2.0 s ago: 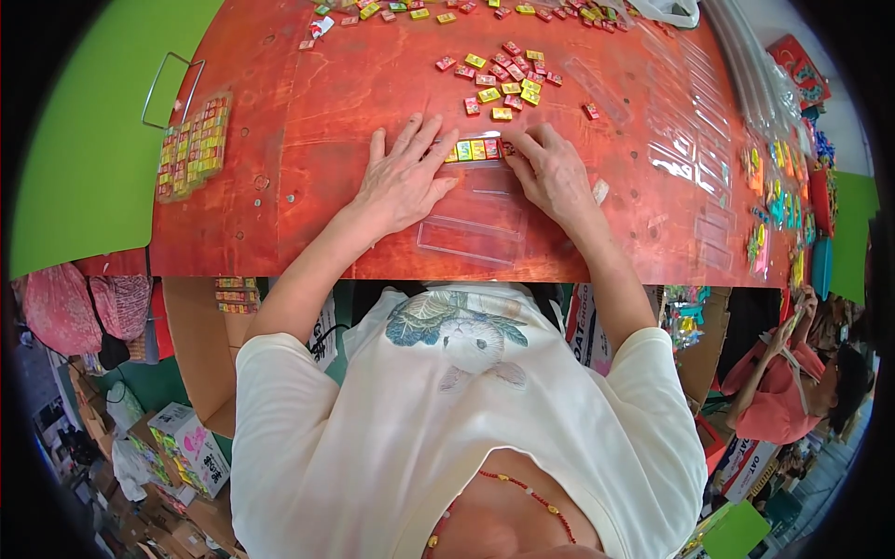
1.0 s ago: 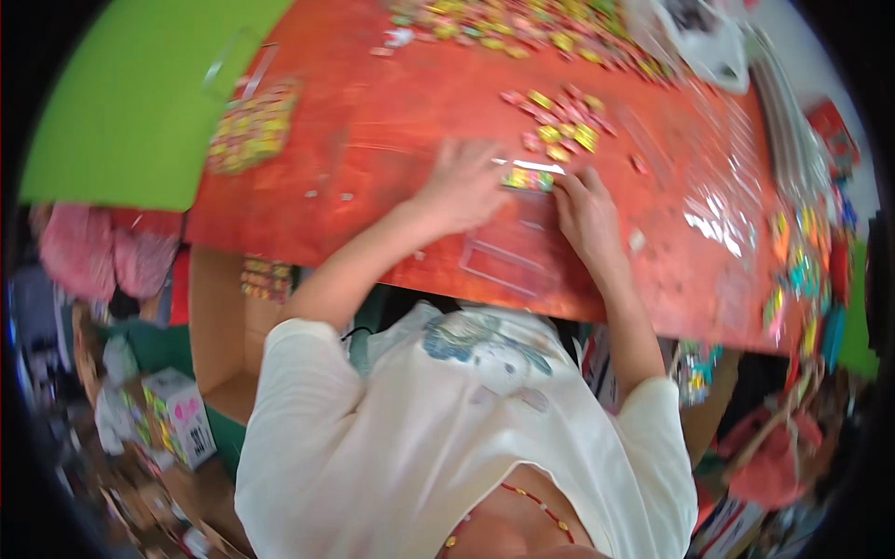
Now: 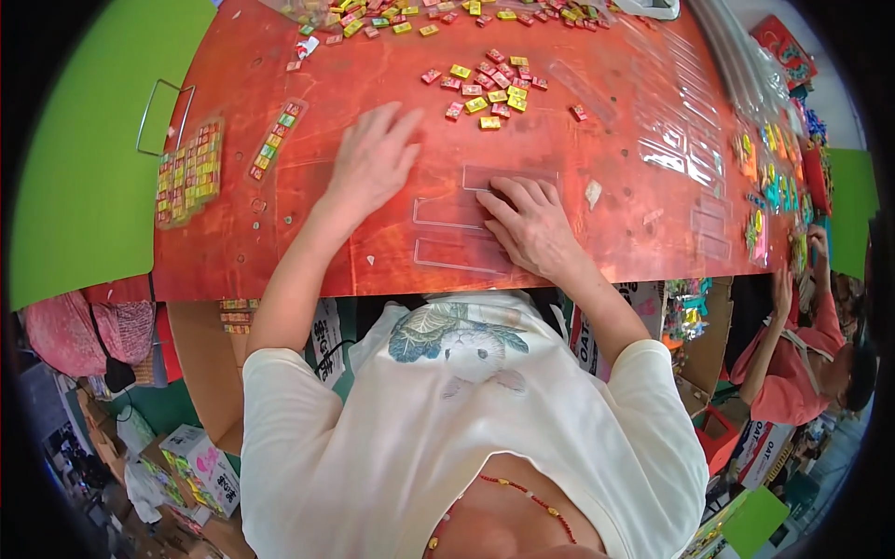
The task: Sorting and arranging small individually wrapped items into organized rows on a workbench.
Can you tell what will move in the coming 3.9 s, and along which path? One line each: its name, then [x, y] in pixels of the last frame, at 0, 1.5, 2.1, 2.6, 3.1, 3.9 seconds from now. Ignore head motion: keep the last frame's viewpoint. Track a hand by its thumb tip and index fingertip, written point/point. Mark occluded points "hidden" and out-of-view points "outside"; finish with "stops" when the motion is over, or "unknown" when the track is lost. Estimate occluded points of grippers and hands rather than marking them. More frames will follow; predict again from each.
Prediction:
left hand: [410, 145]/[416, 108] [456, 104]/[443, 96] [456, 147]/[449, 122] [424, 86]/[420, 66] [435, 148]/[419, 132] [444, 147]/[442, 118]
right hand: [494, 222]/[483, 192] [502, 129]/[514, 118] [488, 134]/[484, 115] [500, 104]/[503, 93] [514, 120]/[522, 115] [518, 116]/[520, 105]

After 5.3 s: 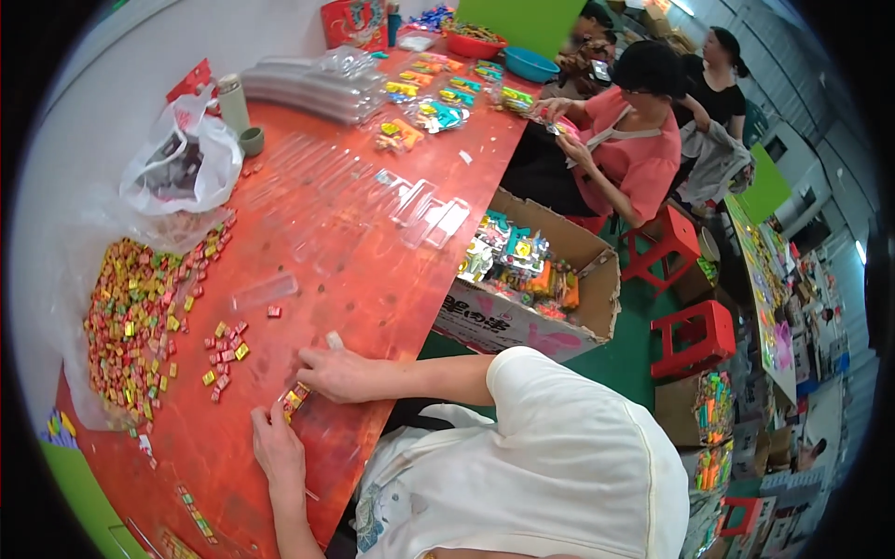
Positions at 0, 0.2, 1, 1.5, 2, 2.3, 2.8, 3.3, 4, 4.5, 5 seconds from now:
clear plastic candy tray: [298, 401] [291, 401] [286, 394] [274, 401] [280, 392] [282, 390] [284, 381] [259, 394] [195, 511] [185, 522] [191, 527]
row of red and yellow candies: [292, 401] [291, 402] [286, 394] [273, 403] [280, 392] [282, 390] [285, 380] [260, 387] [189, 503] [176, 513] [191, 527]
left hand: [283, 420]/[278, 401] [276, 425]/[272, 408] [292, 423]/[260, 397] [282, 422]/[256, 398] [281, 417]/[253, 394] [284, 409]/[264, 386] [282, 401]/[261, 378] [275, 390]/[261, 375] [200, 485]/[176, 479] [188, 502]/[175, 503] [229, 370]/[208, 353]
right hand: [311, 388]/[310, 380] [315, 383]/[308, 373] [305, 385]/[292, 379] [283, 403]/[275, 397] [296, 368]/[287, 363] [298, 375]/[292, 371] [301, 328]/[292, 326] [311, 341]/[300, 337] [307, 329]/[298, 323] [308, 337]/[298, 333] [235, 347]/[220, 327]

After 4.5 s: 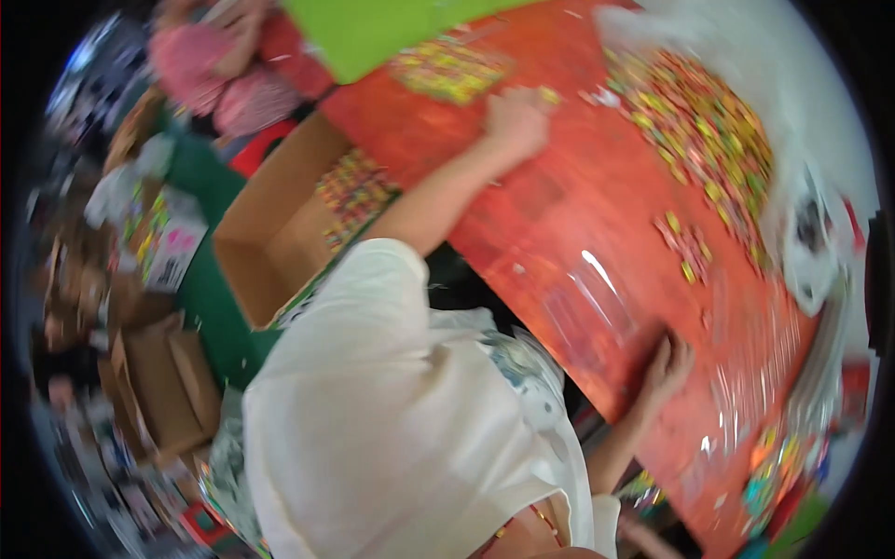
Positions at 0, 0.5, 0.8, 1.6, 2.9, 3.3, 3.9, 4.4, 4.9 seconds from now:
row of red and yellow candies: [536, 99] [519, 110] stops
left hand: [537, 118]/[536, 99] [663, 241]/[681, 222] [628, 247]/[648, 231] [611, 231]/[619, 221] [626, 247]/[629, 232] [621, 264]/[628, 249] [630, 263]/[642, 245] [633, 261]/[642, 247] [627, 261]/[634, 248]
right hand: [668, 338]/[673, 328] [680, 255]/[699, 246] [656, 282]/[669, 265] [641, 247]/[650, 244] [659, 285]/[666, 282] [642, 262]/[650, 262] [644, 276]/[655, 258] [665, 291]/[673, 279] [646, 287]/[656, 291]

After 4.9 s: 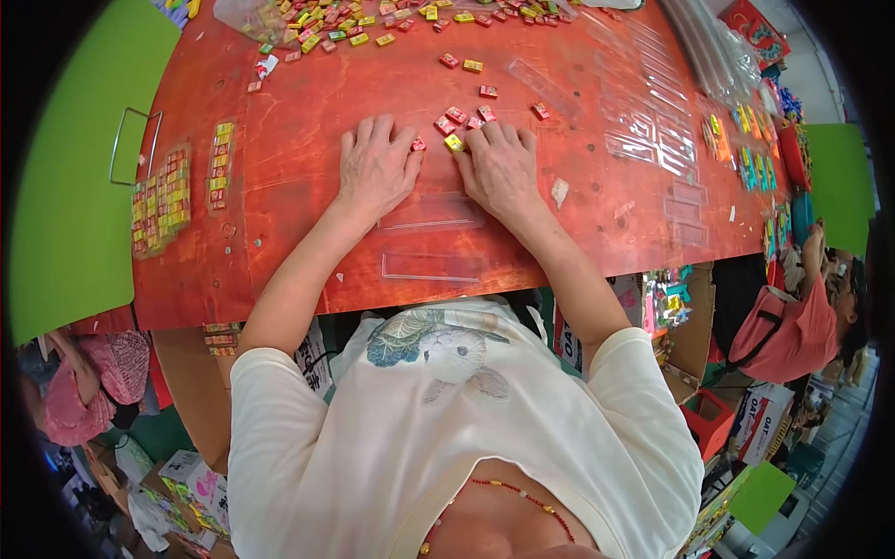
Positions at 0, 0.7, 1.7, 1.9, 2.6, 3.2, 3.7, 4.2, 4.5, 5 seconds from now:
row of red and yellow candies: hidden hidden hidden [435, 133] [433, 135] [431, 135] [431, 136] [430, 134] [434, 132] [412, 139]
left hand: [418, 152]/[412, 136] [422, 144]/[421, 119] [408, 148]/[409, 122] [422, 144]/[424, 117] [424, 147]/[426, 121] [425, 145]/[428, 121] [424, 146]/[424, 125] [424, 145]/[425, 123] [426, 143]/[425, 123] [378, 130]/[370, 97]
right hand: [458, 150]/[470, 143] [457, 152]/[450, 137] [445, 147]/[444, 120] [488, 134]/[485, 112] [453, 131]/[450, 110] [494, 134]/[494, 112] [460, 112]/[466, 92] [451, 99]/[463, 94] [452, 129]/[465, 114] [475, 132]/[466, 113]

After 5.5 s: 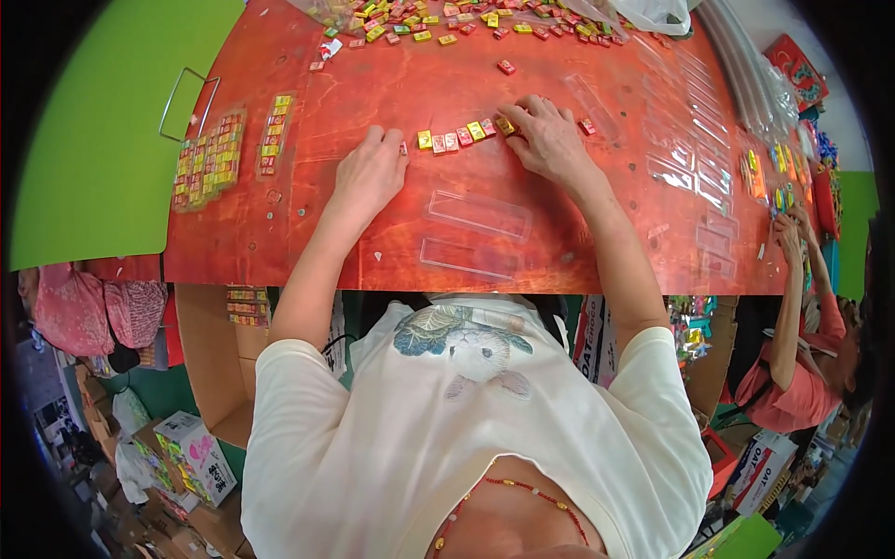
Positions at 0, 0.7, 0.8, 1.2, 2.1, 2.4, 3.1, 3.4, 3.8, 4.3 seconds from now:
clear plastic candy tray: [478, 215] [478, 215] [478, 215] [478, 215] [474, 207] [480, 207] [469, 203] [469, 199] [484, 199] [478, 180]
row of red and yellow candies: [456, 138] [460, 138] [460, 139] [463, 136] [474, 206] [480, 207] [462, 200] [463, 198] [484, 199] [484, 180]
yellow wrapped candy: [505, 124] hidden hidden hidden [543, 222] [539, 223] [562, 208] stops
left hand: [405, 162]/[396, 142] [441, 160]/[433, 128] [442, 159]/[437, 131] [442, 146]/[440, 130] [432, 212]/[435, 165] [446, 220]/[447, 169] [440, 208]/[445, 172] [444, 209]/[445, 167] [463, 215]/[470, 166] [473, 202]/[472, 163]
right hand: [511, 137]/[504, 111] [494, 145]/[485, 115] [490, 144]/[481, 118] [484, 141]/[482, 125] [532, 232]/[536, 201] [531, 232]/[536, 200] [465, 230]/[460, 200] [477, 227]/[474, 201] [507, 226]/[503, 200] [530, 220]/[533, 187]

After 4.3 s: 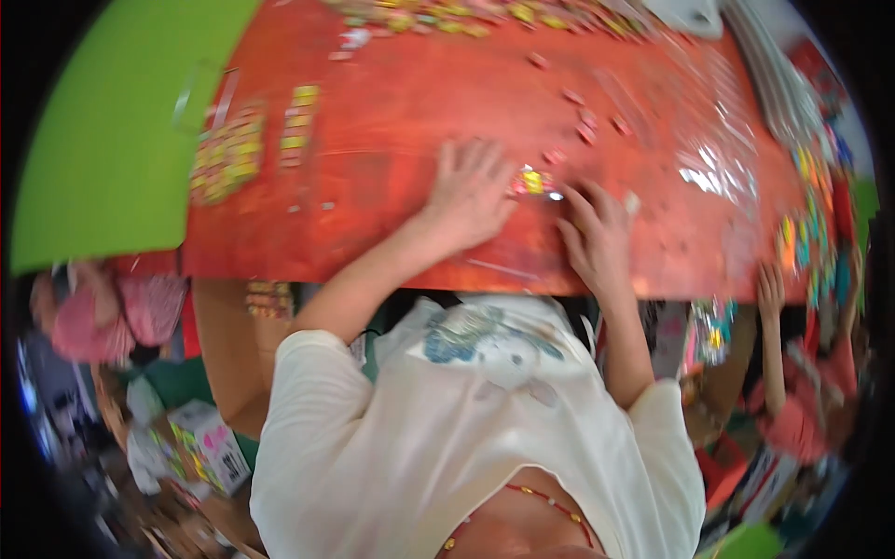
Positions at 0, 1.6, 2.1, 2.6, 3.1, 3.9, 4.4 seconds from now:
clear plastic candy tray: [513, 180] [288, 127] [285, 119] stops
row of red and yellow candies: [520, 180] [288, 127] [285, 119] stops
handful of wrapped candies: hidden hidden hidden outside outside [472, 70] [472, 70]
left hand: [506, 202]/[506, 162] [352, 110]/[333, 72] [470, 39]/[460, 10] outside outside outside outside
right hand: [564, 222]/[568, 189] [604, 133]/[623, 109] [564, 55]/[574, 31] outside outside outside outside

